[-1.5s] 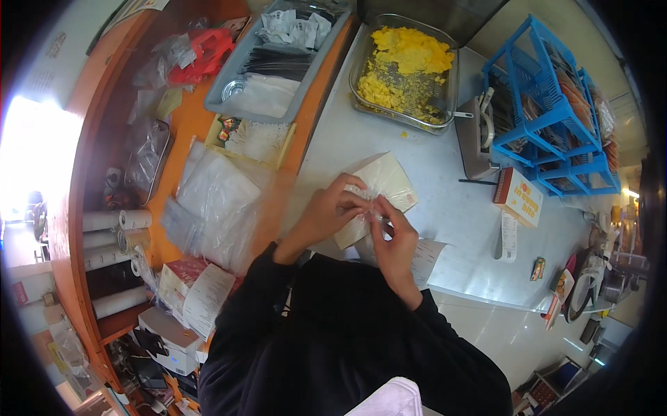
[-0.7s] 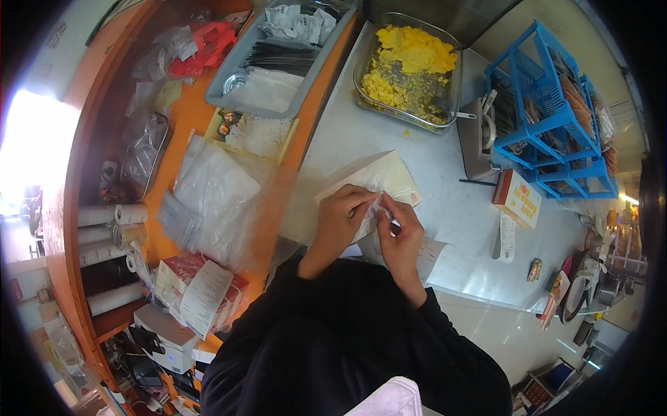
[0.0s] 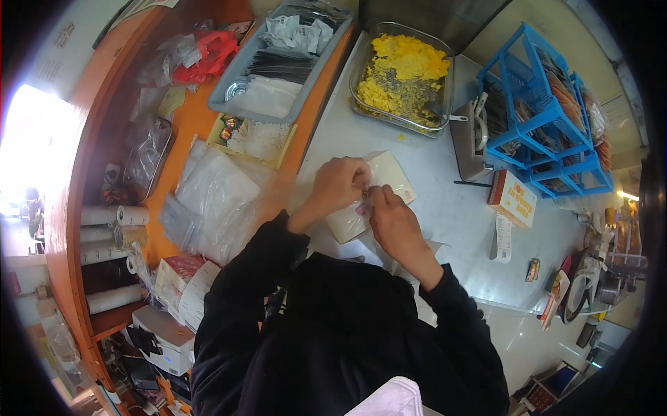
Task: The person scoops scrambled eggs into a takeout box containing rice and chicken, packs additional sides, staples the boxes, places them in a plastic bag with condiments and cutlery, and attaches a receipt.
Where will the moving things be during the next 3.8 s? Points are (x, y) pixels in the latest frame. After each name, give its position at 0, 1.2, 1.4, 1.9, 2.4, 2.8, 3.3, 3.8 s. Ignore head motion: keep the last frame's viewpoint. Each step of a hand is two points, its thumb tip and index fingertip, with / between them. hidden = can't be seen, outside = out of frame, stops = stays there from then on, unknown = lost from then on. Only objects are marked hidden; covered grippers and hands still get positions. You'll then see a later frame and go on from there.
printed receipt with QR code: (400, 264) (400, 264) (400, 264) (400, 264) (421, 243) (460, 246) (411, 265) (355, 238)
black pen: (472, 184) (471, 214) (446, 238) (458, 228) stops
piece of clear tape: hidden hidden hidden hidden hidden (474, 162) (465, 269) (331, 175)
left hand: (359, 179)/(360, 180) (417, 262)/(424, 225) (418, 262)/(424, 217) (425, 230)/(414, 200) (404, 226)/(399, 218) (435, 240)/(435, 221) (398, 246)/(393, 216) (367, 253)/(362, 233)
right hand: (374, 213)/(370, 196) (462, 215)/(465, 213) (439, 241)/(438, 239) (467, 217)/(467, 200) (475, 159)/(477, 154) (477, 166)/(477, 171) (488, 321)/(470, 300) (333, 180)/(329, 170)

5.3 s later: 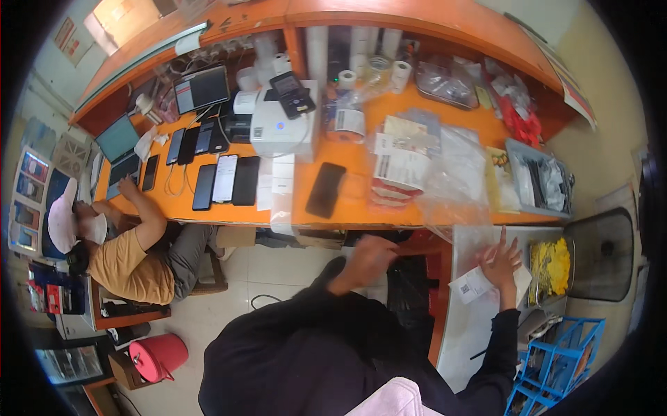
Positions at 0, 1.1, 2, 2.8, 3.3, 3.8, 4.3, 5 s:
takeout boxes in clear plastic bag: (507, 278) (507, 278) (507, 278) (507, 278) (507, 281) (502, 269) (503, 271) (458, 84)
printed receipt with QR code: (479, 282) (487, 270) (487, 270) (483, 274) (497, 263) (494, 251) (490, 244) (420, 68)
small white label sticker: hidden (278, 179) (473, 307) (478, 314) (481, 289) hidden hidden hidden
left hand: (390, 258)/(392, 248) (278, 178)/(278, 175) (447, 277)/(459, 272) (474, 281)/(497, 272) (475, 275)/(498, 266) (471, 270)/(494, 262) (512, 260)/(514, 253) (454, 52)/(450, 69)
right hand: (481, 259)/(503, 230) (279, 178)/(282, 173) (462, 314)/(465, 310) (472, 315)/(472, 308) (480, 284)/(475, 286) (480, 288)/(483, 284) (478, 291)/(492, 295) (425, 140)/(429, 137)

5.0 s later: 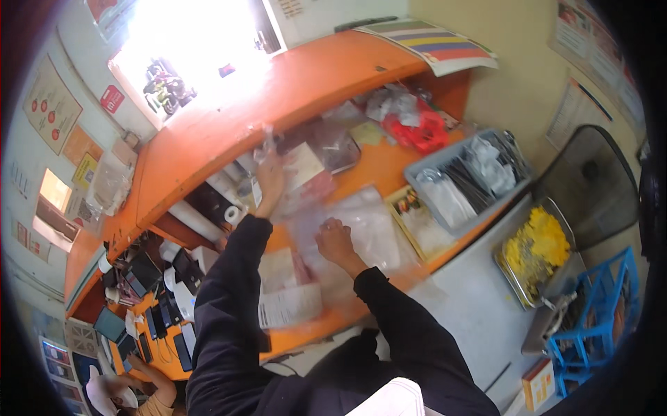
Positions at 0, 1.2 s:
takeout boxes in clear plastic bag: (299, 177) (274, 208)
left hand: (276, 147)/(286, 164) (261, 200)/(263, 198)
right hand: (318, 238)/(322, 230) (343, 271)/(353, 245)

